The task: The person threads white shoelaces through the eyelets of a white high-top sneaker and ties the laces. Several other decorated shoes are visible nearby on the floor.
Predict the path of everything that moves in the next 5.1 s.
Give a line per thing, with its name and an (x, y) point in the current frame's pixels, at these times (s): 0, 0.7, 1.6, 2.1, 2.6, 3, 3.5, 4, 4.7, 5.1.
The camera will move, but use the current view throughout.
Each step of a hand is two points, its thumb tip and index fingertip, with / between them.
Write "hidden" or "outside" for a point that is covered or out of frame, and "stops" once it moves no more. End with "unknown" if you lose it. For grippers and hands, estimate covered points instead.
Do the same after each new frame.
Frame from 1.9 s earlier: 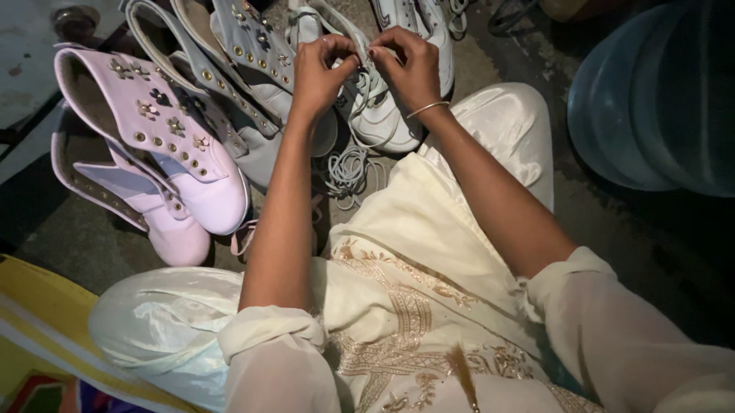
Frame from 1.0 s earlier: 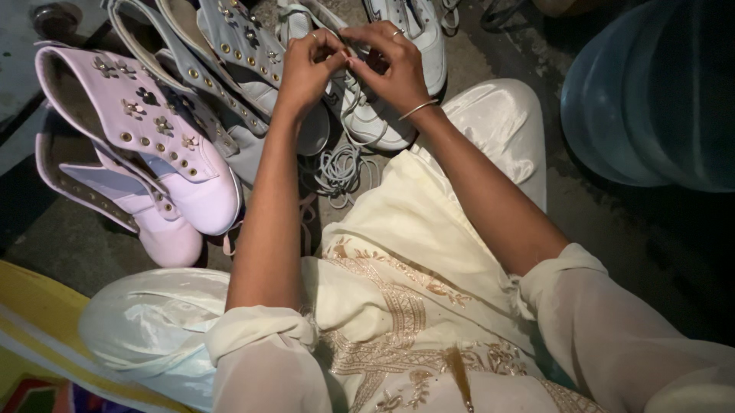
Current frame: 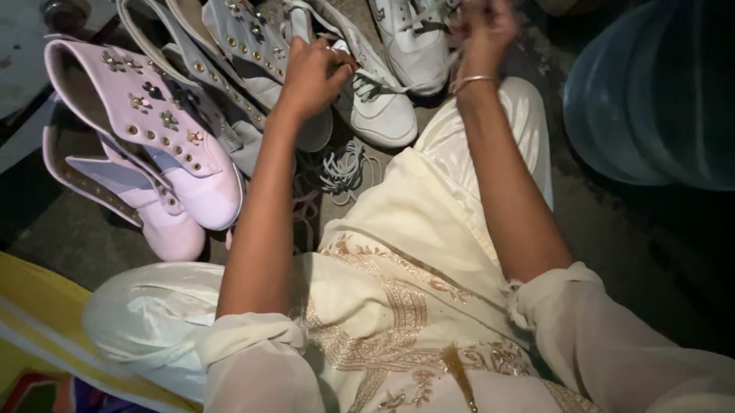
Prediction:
white shoelace: (396, 88) (367, 73) (360, 82) (361, 78) (367, 77) stops
left hand: (347, 72)/(348, 65) (354, 77)/(351, 68) (346, 93)/(343, 67) (347, 93)/(341, 72) (358, 84)/(350, 65) (366, 92)/(354, 67) (363, 91)/(345, 77) (361, 81)/(352, 64) (354, 106)/(351, 75) (361, 100)/(351, 67)
right hand: outside/(467, 2) (376, 50)/(373, 42) (361, 65)/(366, 31) (368, 46)/(373, 39) (378, 56)/(383, 47) (388, 57)/(386, 46) (370, 65)/(375, 60) (384, 69)/(382, 63) (379, 98)/(379, 72) (388, 86)/(381, 68)

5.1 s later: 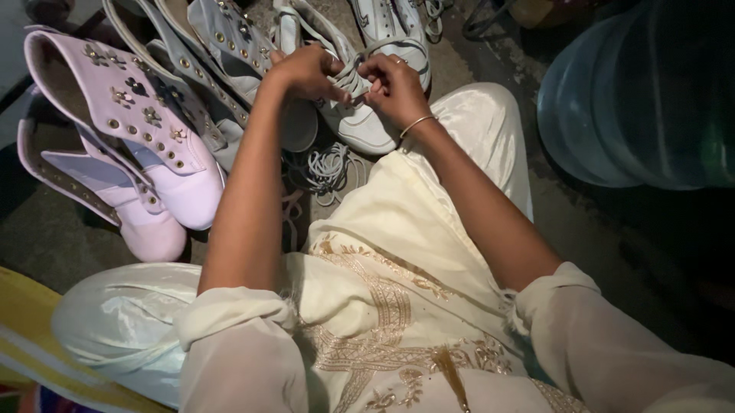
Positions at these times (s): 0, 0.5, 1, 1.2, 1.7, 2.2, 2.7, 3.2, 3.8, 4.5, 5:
white shoelace: (353, 78) (350, 81) (366, 55) (358, 59) (365, 61) (364, 66) (355, 69) (367, 89) (375, 79) (349, 75) (349, 76)
left hand: (345, 102)/(335, 70) (345, 70)/(339, 66) (338, 64)/(336, 63) (338, 50)/(333, 36) (340, 70)/(337, 66) (351, 64)/(341, 32) (327, 78)/(326, 77) (375, 89)/(369, 69) (341, 65)/(339, 63) (333, 45)/(327, 50) (330, 53)/(330, 50)
right hand: (371, 88)/(364, 70) (364, 69)/(359, 47) (416, 27)/(409, 29) (390, 45)/(386, 41) (399, 55)/(397, 52) (388, 64)/(385, 58) (387, 65)/(387, 58) (373, 88)/(374, 78) (400, 43)/(400, 46) (357, 43)/(355, 42) (348, 44)/(350, 46)

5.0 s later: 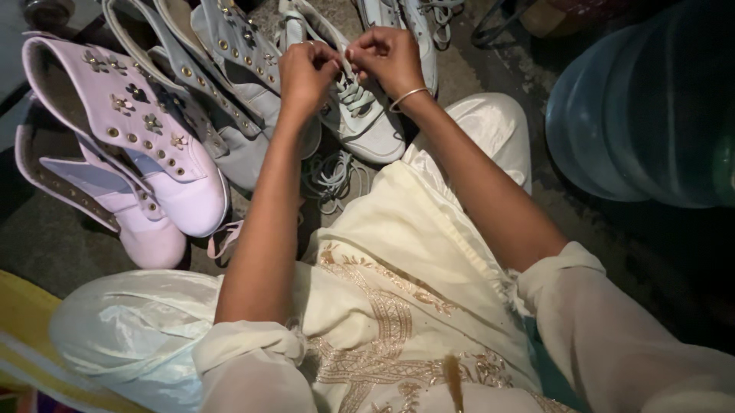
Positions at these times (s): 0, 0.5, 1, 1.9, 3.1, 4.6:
white shoelace: (353, 85) (350, 84) (339, 89) (347, 84) (344, 61) (339, 58)
left hand: (333, 62)/(334, 58) (335, 61)/(334, 56) (318, 45)/(316, 43) (316, 63)/(325, 50) (261, 33)/(270, 34) (272, 39)/(275, 19)
right hand: (352, 53)/(354, 54) (351, 63)/(354, 41) (350, 71)/(343, 43) (366, 62)/(363, 50) (398, 49)/(395, 11) (372, 64)/(370, 34)

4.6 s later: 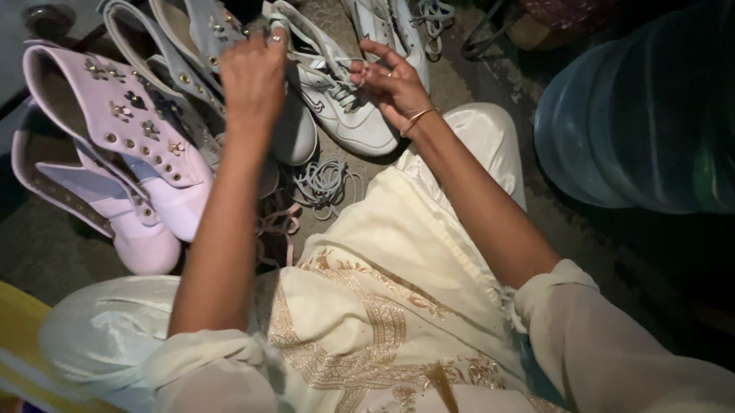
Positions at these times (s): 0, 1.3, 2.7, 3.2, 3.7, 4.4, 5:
white shoelace: (335, 67) (338, 87) (341, 86) (342, 86) (343, 87) (341, 88) (328, 71)
left hand: (270, 48)/(273, 29) (326, 56)/(315, 47) (328, 58)/(318, 44) (313, 50)/(302, 40) (333, 76)/(309, 44) (327, 94)/(316, 64) (270, 33)/outside
right hand: (368, 73)/(366, 44) (341, 65)/(349, 64) (347, 67)/(346, 48) (346, 67)/(345, 67) (342, 70)/(346, 60) (336, 65)/(329, 52) (361, 75)/(351, 63)

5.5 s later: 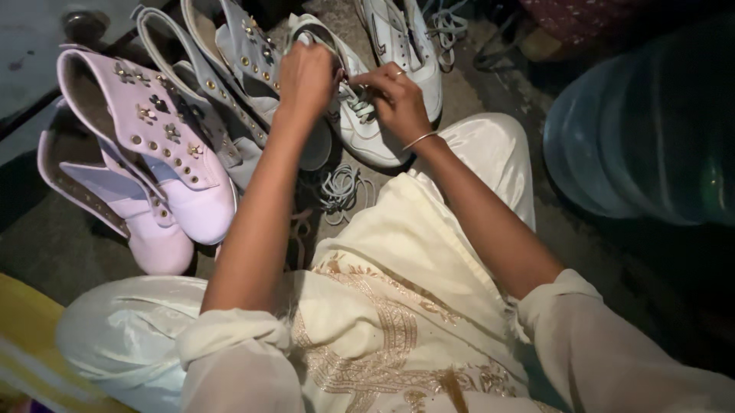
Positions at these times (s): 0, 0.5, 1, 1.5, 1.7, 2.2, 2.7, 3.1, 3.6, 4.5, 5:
white shoelace: (355, 94) (346, 87) (346, 85) (345, 77) (340, 82) (338, 66) (367, 109) (379, 131) (365, 106) (356, 96) (355, 97)
left hand: (335, 69)/(328, 65) (337, 76)/(339, 78) (353, 70)/(335, 49) (335, 70)/(313, 62) (324, 67)/(304, 59) (290, 28)/(279, 15) (381, 130)/(377, 129) (373, 154)/(372, 152) (346, 113)/(345, 96) (347, 82)/(345, 82) (348, 86)/(345, 84)
right hand: (377, 96)/(353, 79) (360, 89)/(353, 65) (357, 80)/(359, 61) (360, 78)/(361, 64) (358, 83)/(349, 55) (380, 94)/(379, 101) (383, 113)/(378, 104) (389, 105)/(380, 102) (383, 102)/(383, 98) (363, 104)/(371, 108) (357, 107)/(366, 109)

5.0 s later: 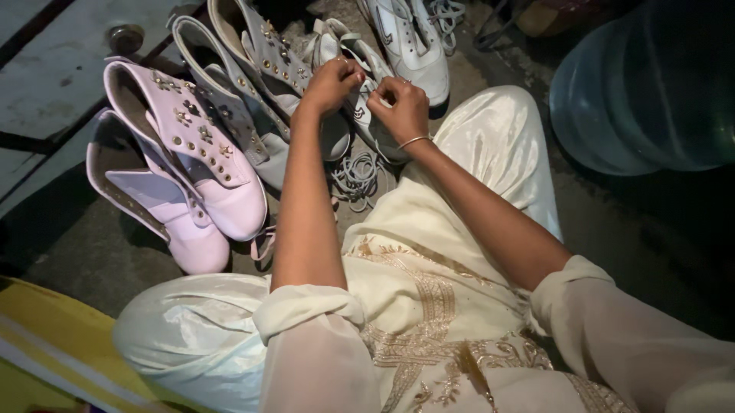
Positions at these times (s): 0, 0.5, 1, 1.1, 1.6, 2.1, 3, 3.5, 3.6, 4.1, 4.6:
white shoelace: (367, 87) (363, 90) (357, 81) (357, 79) (357, 81) (358, 83) (360, 97) (362, 102) (362, 103) (361, 94) (361, 87)
right hand: (373, 95)/(381, 96) (366, 92)/(377, 93) (364, 91)/(375, 89) (364, 89)/(374, 88) (363, 98)/(370, 91) (365, 93)/(372, 92) (360, 93)/(373, 86) (361, 89)/(372, 71) (364, 92)/(374, 75) (366, 96)/(375, 92) (363, 97)/(371, 88)

